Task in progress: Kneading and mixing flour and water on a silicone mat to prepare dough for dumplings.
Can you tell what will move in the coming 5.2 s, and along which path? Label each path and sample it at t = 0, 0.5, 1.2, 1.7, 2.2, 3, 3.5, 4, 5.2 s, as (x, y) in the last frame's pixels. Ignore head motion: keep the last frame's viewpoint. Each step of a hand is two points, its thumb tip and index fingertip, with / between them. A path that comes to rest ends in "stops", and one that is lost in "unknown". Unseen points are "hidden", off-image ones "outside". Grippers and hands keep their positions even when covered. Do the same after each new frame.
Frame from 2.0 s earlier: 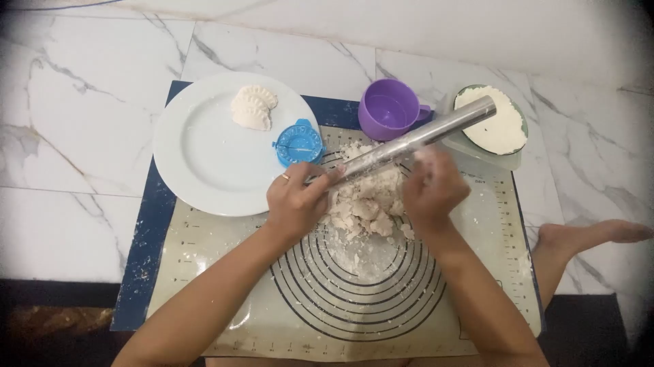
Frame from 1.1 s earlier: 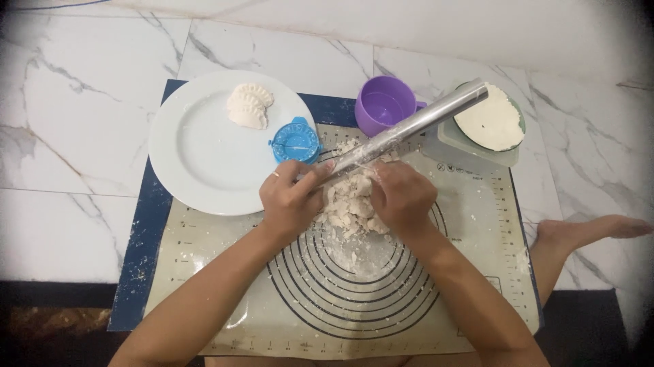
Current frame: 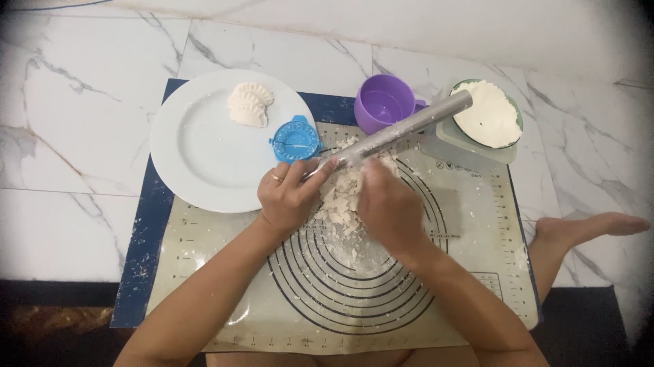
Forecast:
steel rolling pin: (386, 137) (387, 140) (389, 143) (391, 147) (385, 149) (391, 162) (387, 159) (392, 125) (471, 190)
translucent plastic spatula: (356, 161) (369, 155) (400, 140) hidden hidden (405, 198) (426, 215) (370, 194) (437, 197)
left hand: (320, 164)/(331, 162) (325, 166)/(331, 162) (325, 167)/(332, 166) (320, 164)/(322, 154) (312, 166)/(324, 152) (322, 170)/(337, 162) (313, 165)/(328, 155) (313, 173)/(328, 150) (349, 187)/(336, 156)
right hand: (365, 172)/(367, 162) (378, 164)/(379, 174) (398, 144)/(400, 148) (353, 184)/(357, 184) (368, 167)/(374, 178) (358, 175)/(376, 184) (336, 197)/(351, 195) (345, 193)/(373, 182) (451, 189)/(460, 185)

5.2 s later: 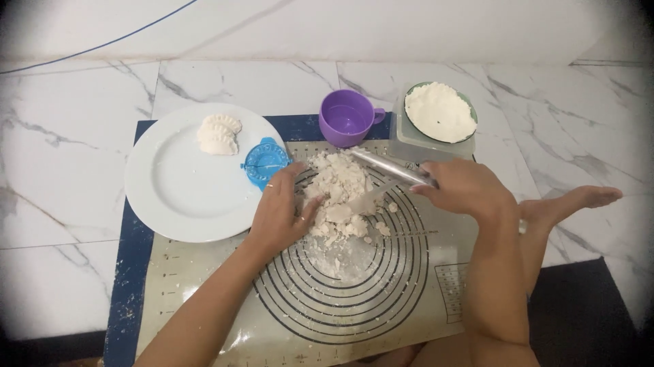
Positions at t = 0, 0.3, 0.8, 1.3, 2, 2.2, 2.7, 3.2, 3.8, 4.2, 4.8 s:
steel rolling pin: (434, 185) (445, 195) (441, 191) (442, 198) stops
left hand: (320, 197)/(304, 170) (320, 197)/(306, 170) (319, 200)/(311, 173) (324, 202)/(309, 168) (346, 233)/(314, 176) (344, 247)/(316, 177) (341, 249)/(317, 175) (344, 242)/(318, 172) (350, 240)/(315, 174) (348, 237)/(315, 173) (349, 234)/(314, 167)
right hand: (417, 186)/(428, 180) (429, 187)/(442, 193) (428, 178)/(435, 181) (348, 164)/(364, 147) (329, 170)/(354, 153) (329, 169)/(352, 152) (328, 177)/(355, 161) (330, 178)/(353, 165) (335, 168)/(358, 152) (323, 182)/(352, 157) (322, 189)/(348, 163)

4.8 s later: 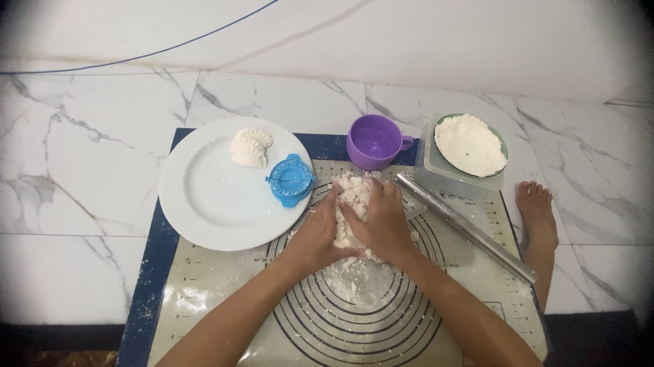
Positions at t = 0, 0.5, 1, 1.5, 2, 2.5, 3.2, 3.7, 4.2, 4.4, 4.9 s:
crumbly dough: (350, 212) (353, 210) (354, 212) (354, 216) (355, 212) (352, 212) (358, 213) (344, 219) (352, 219) (353, 217) (362, 220)
left hand: (367, 255)/(336, 184) (365, 255)/(338, 185) (364, 255)/(335, 185) (362, 259)/(335, 190) (364, 257)/(337, 190) (356, 254)/(333, 184) (347, 224)/(351, 197) (353, 224)/(349, 210) (349, 222)/(343, 205) (345, 226)/(337, 207) (343, 220)/(333, 205)
right hand: (342, 207)/(370, 183) (346, 206)/(372, 188) (348, 196)/(375, 184) (348, 195)/(375, 176) (352, 194)/(372, 175) (356, 188)/(365, 189) (376, 192)/(376, 208) (346, 197)/(348, 189) (336, 214)/(349, 188) (340, 211)/(353, 189) (388, 169)/(383, 192)

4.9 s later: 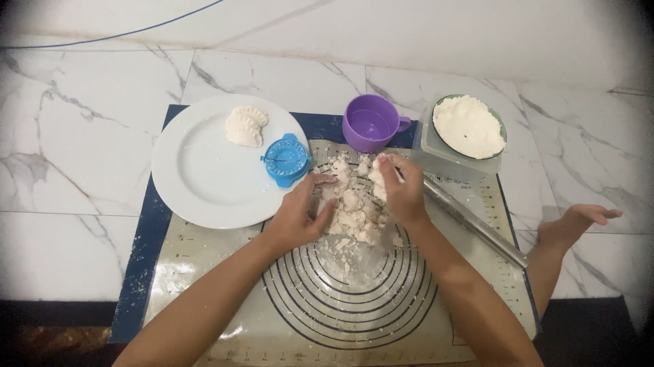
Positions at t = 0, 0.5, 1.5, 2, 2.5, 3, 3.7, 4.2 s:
left hand: (335, 205)/(326, 189) (337, 205)/(328, 191) (339, 205)/(336, 177) (335, 199)/(330, 168) (340, 204)/(338, 174) stops
right hand: (382, 153)/(377, 177) (397, 151)/(394, 185) (346, 192)/(361, 162) (342, 200)/(354, 160) (344, 199)/(352, 164) (345, 196)/(350, 165) (353, 183)/(362, 167) (364, 180)/(371, 172)

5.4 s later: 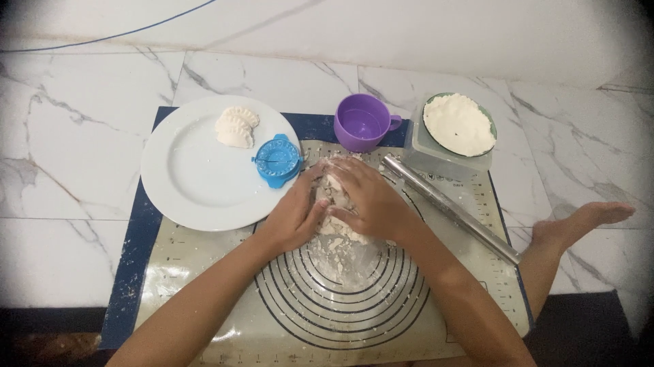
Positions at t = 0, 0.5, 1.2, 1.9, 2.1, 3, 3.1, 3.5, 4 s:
crumbly dough: (336, 199) (335, 195) (332, 189) (347, 189) (345, 194) (333, 197) (332, 196) (328, 194) (330, 186)
left hand: (324, 198)/(322, 167) (342, 219)/(326, 169) (329, 205)/(319, 158) (342, 222)/(328, 161) (345, 222)/(331, 163) (344, 219)/(326, 167) (341, 218)/(326, 169) (340, 212)/(326, 170) (336, 204)/(325, 167)
right hand: (327, 210)/(328, 167) (330, 245)/(338, 153) (319, 226)/(338, 162) (350, 209)/(350, 155) (341, 216)/(341, 162) (329, 193)/(337, 163) (330, 192)/(340, 160) (331, 184)/(330, 167) (327, 189)/(340, 157)

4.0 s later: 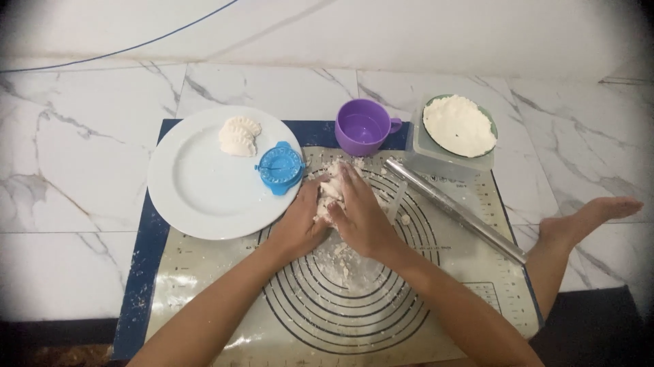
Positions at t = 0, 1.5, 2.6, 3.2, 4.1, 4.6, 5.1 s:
crumbly dough: (330, 196) (341, 206) (342, 204) (360, 210) (351, 208) stops
left hand: (337, 214)/(325, 177) (318, 174)/(326, 190) (324, 174)/(328, 193) (330, 183)/(343, 172) (322, 187)/(344, 181) stops
right hand: (327, 199)/(339, 166) (334, 167)/(343, 186) (349, 157)/(351, 189) (363, 186)/(362, 167) (371, 248)/(366, 183) (361, 249)/(367, 187) (372, 241)/(373, 200)

